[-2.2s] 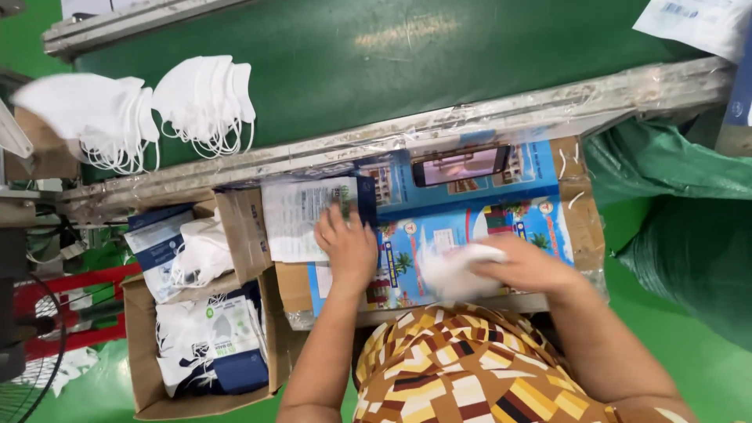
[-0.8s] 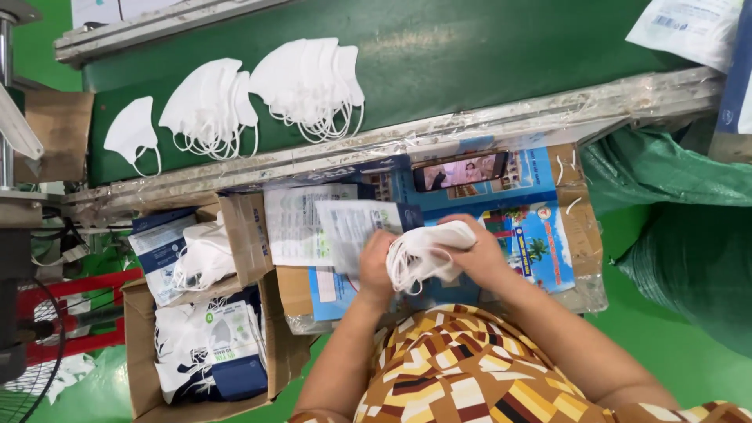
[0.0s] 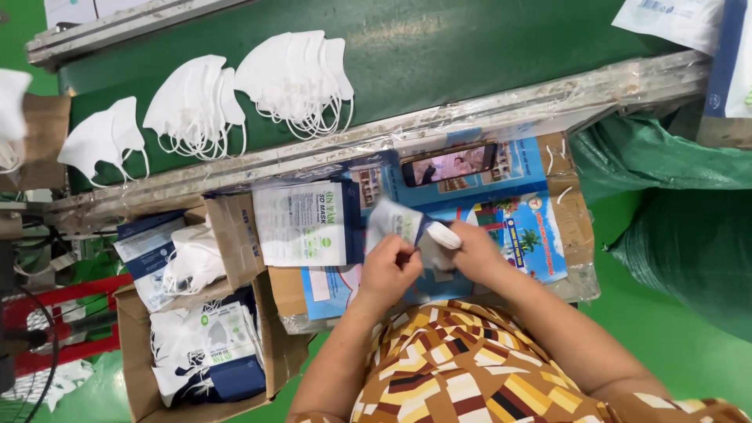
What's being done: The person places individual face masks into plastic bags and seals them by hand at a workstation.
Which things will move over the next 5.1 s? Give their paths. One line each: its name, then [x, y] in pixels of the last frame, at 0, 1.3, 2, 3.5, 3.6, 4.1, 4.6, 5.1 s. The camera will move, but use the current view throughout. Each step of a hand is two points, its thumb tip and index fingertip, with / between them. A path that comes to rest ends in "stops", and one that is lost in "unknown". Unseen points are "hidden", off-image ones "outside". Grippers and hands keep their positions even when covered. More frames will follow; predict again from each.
stack of white masks: [295, 80] [295, 80] [293, 81] [512, 326] [580, 286] [426, 229] [426, 231] [426, 243]
white and navy plastic bag: [399, 228] [436, 273] outside hidden hidden hidden outside outside
left hand: [421, 255]/[412, 255] [429, 258]/[426, 252] [367, 106]/[317, 50] [352, 231]/[340, 213] [353, 234]/[346, 219] [364, 226]/[359, 215] [368, 222]/[360, 215] [365, 217]/[355, 216]
right hand: [445, 250]/[438, 234] [442, 255]/[435, 248] [620, 161]/[615, 145] [502, 276]/[471, 266] [492, 258]/[469, 241] [454, 244]/[429, 224] [452, 248]/[433, 226] [454, 259]/[439, 242]

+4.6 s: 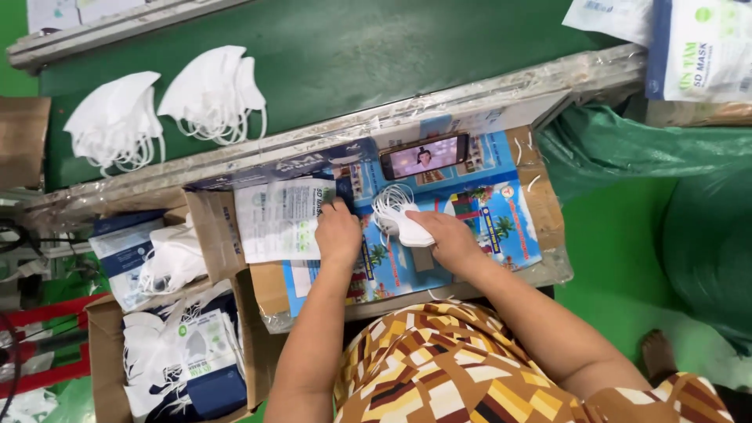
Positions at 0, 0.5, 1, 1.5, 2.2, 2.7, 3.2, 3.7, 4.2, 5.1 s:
stack of white masks: [403, 219] [404, 233] [407, 224] [405, 212] [381, 210] [380, 227] [390, 250] [353, 245] [383, 244] hidden
white and navy plastic bag: [294, 219] [294, 226] [295, 218] [295, 208] hidden hidden [281, 233] [302, 226] [345, 246] [398, 268]
right hand: [428, 234]/[409, 213] [431, 244]/[415, 226] [427, 240]/[419, 219] [424, 232]/[415, 207] [401, 228]/[389, 208] [399, 249]/[390, 223] [410, 266]/[401, 243] [365, 244]/[374, 226] [385, 268]/[380, 256] [415, 254]/[407, 246]

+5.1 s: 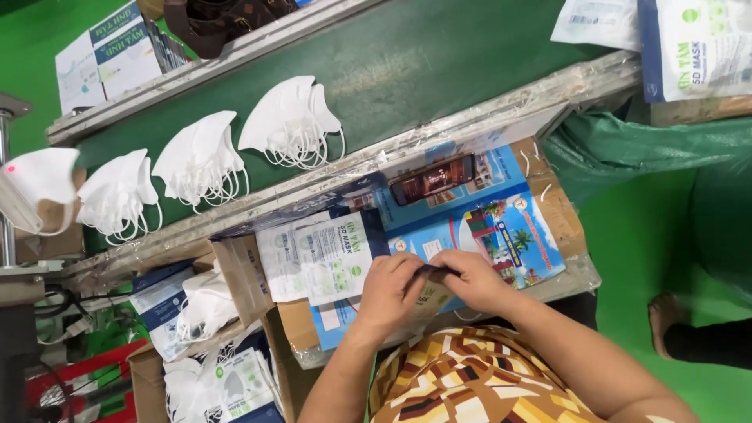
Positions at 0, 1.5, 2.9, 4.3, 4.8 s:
stack of white masks: [290, 120] [428, 247] [429, 252] [406, 276] [416, 258]
white and navy plastic bag: [425, 296] [683, 54] hidden hidden hidden
white and navy plastic bag: [341, 256] [341, 256] [339, 258] [362, 250] [374, 263]
left hand: [420, 277]/[421, 266] [389, 256]/[370, 203] [381, 256]/[370, 240] [404, 273]/[391, 274] [406, 272]/[396, 268]
right hand: [440, 279]/[431, 272] [454, 252]/[452, 230] [449, 253]/[445, 236] [414, 276]/[416, 254] [423, 287]/[413, 278]

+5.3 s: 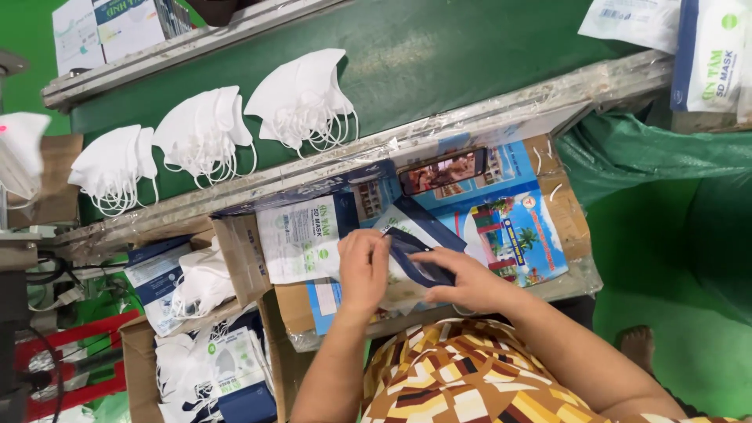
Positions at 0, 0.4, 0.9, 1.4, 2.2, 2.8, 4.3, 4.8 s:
stack of white masks: [301, 98] [301, 98] [301, 98] [301, 98] [301, 98] [403, 93] [460, 246] [436, 241]
white and navy plastic bag: [409, 273] [421, 289] [684, 54] [695, 54] [713, 55] [713, 55] hidden hidden
white and navy plastic bag: [419, 226] [419, 226] [419, 226] [347, 257] [303, 245] [303, 245] [318, 253] [315, 254]
left hand: [397, 249]/[395, 250] [419, 271]/[418, 261] [418, 253]/[390, 231] [327, 263]/[320, 245] [371, 152]/[349, 116] [392, 120]/[386, 91] [366, 258]/[356, 235] [356, 246]/[351, 242]
right hand: [428, 288]/[424, 276] [430, 272]/[423, 261] [556, 183]/[556, 170] [465, 245]/[469, 225] [454, 255]/[454, 240] [463, 253]/[464, 236] [470, 246]/[460, 225] [458, 264]/[435, 244]

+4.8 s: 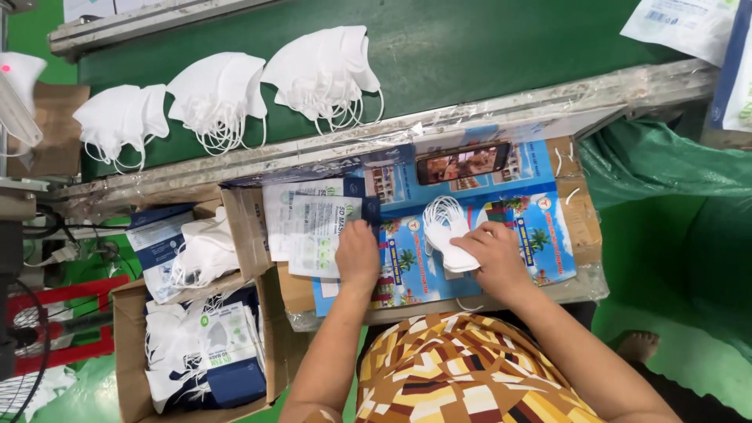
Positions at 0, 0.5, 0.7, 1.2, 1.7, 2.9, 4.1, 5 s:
stack of white masks: [452, 235] [446, 249] [439, 240] hidden hidden hidden hidden hidden
stack of white masks: [322, 74] [322, 74] [322, 74] [322, 74] [322, 74] [431, 239] [459, 226] [441, 267]
white and navy plastic bag: [330, 235] [396, 235] [391, 243] [425, 283] [437, 284] [741, 80] stops
white and navy plastic bag: [288, 209] [288, 209] [288, 209] [288, 209] [288, 209] [288, 209] [318, 219] [419, 238]
left hand: [370, 232]/[365, 228] [416, 257]/[411, 258] [426, 254]/[419, 255] [414, 253]/[412, 249] [434, 259]/[431, 250] [413, 260]/[415, 225] [359, 217]/[351, 215] [420, 245]/[418, 230]
right hand: [474, 260]/[454, 237] [441, 249]/[446, 236] [436, 259]/[433, 246] [444, 286]/[431, 276] [446, 260]/[441, 244] [453, 257]/[456, 221] [479, 248]/[465, 228] [434, 282]/[430, 266]

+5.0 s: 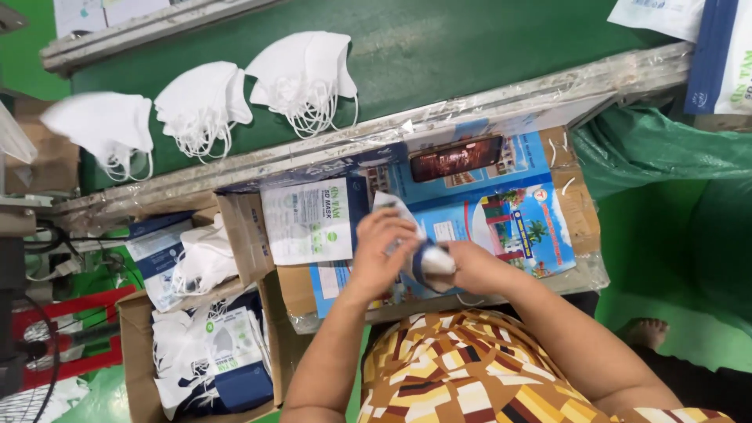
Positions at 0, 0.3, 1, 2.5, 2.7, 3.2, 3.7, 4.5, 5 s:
stack of white masks: [303, 78] [303, 78] [303, 78] [303, 78] [290, 64] [429, 234] [433, 238] [442, 242] [624, 326]
white and navy plastic bag: [403, 235] [399, 238] [410, 283] [663, 51] [726, 53] stops
left hand: [411, 241]/[408, 226] [418, 245]/[419, 222] [413, 250]/[409, 240] [376, 141]/[356, 111] [332, 89]/[299, 46] [417, 258]/[413, 220] [429, 272]/[423, 217] [433, 256]/[431, 218] [357, 224]/[343, 204]
right hand: [429, 277]/[425, 261] [432, 272]/[427, 261] [438, 272]/[434, 258] [615, 158]/[608, 150] [592, 181]/[587, 169] [443, 249]/[446, 215] [448, 261]/[446, 219] [443, 255]/[436, 234] [607, 270]/[561, 282]

